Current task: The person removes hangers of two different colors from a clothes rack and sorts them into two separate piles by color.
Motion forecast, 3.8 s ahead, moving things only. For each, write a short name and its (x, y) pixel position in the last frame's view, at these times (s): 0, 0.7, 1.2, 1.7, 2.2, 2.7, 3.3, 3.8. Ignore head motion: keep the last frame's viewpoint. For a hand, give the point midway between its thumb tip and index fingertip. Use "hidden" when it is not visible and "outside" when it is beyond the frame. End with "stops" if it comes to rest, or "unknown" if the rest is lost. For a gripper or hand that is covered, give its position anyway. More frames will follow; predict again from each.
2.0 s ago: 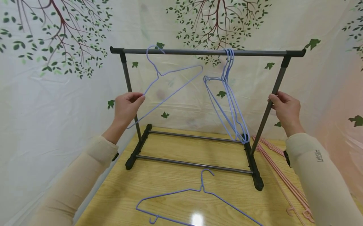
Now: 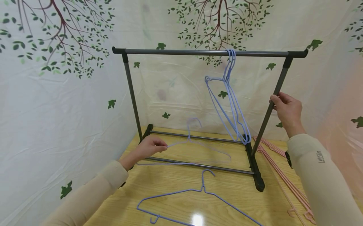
blue wire hanger: (187, 151) (200, 176) (203, 194) (200, 200) (199, 205) stops
left hand: (168, 148) (179, 167) (181, 181) (180, 188) (180, 187) (181, 174) (187, 138) (199, 115)

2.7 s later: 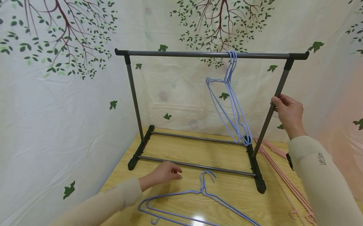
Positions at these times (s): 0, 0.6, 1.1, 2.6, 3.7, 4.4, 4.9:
blue wire hanger: hidden hidden hidden (223, 94) (210, 94) (197, 93) (182, 92)
left hand: (183, 175) (188, 139) (200, 116) (230, 97) (214, 93) (200, 93) (186, 94)

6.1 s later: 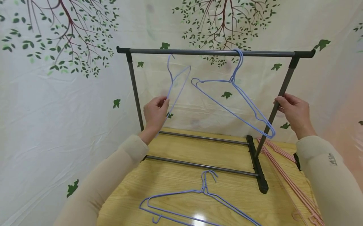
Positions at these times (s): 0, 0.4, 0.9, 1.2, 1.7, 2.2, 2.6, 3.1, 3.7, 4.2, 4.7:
blue wire hanger: (174, 92) (170, 101) (162, 111) (167, 122) (175, 136) (186, 156) (199, 176) (206, 195) (204, 200) (203, 204) (203, 208)
left hand: (169, 99) (161, 106) (153, 116) (156, 124) (163, 135) (173, 149) (184, 165) (191, 180) (189, 187) (190, 190) (191, 189)

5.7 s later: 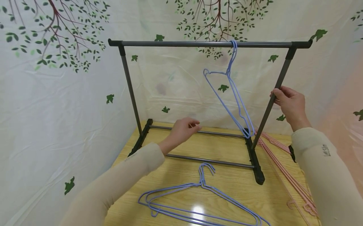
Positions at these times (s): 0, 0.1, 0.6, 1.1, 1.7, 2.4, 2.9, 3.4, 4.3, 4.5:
blue notched wire hanger: (228, 91) (228, 91) (228, 91) (225, 92) (212, 93) (202, 85) (192, 82) (177, 86) (168, 115) (170, 125)
left hand: (202, 126) (205, 117) (231, 93) (230, 92) (218, 92) (205, 87) (188, 90) (169, 93) (155, 118) (157, 126)

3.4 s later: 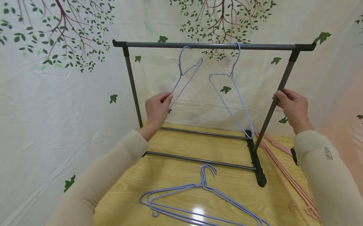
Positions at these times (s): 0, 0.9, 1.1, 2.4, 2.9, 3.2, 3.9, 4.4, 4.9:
blue notched wire hanger: (181, 87) (171, 115) (173, 126) (203, 190) (200, 200) (200, 201) stops
left hand: (173, 94) (158, 118) (160, 127) (186, 176) (185, 186) (185, 186) (186, 187) (190, 173) (200, 136)

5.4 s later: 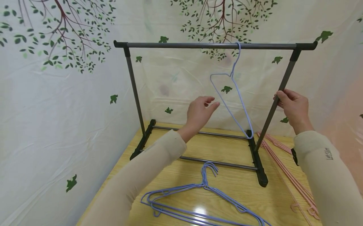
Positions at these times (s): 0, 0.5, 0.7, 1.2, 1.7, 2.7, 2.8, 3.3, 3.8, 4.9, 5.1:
blue wire hanger: (231, 93) (231, 93) (231, 93) (226, 93) (212, 90) (213, 90) (210, 92) (204, 101) (202, 122) (201, 174) (204, 184)
left hand: (218, 102) (234, 86) (238, 86) (233, 87) (218, 85) (203, 89) (201, 91) (192, 99) (190, 118) (188, 162) (190, 170)

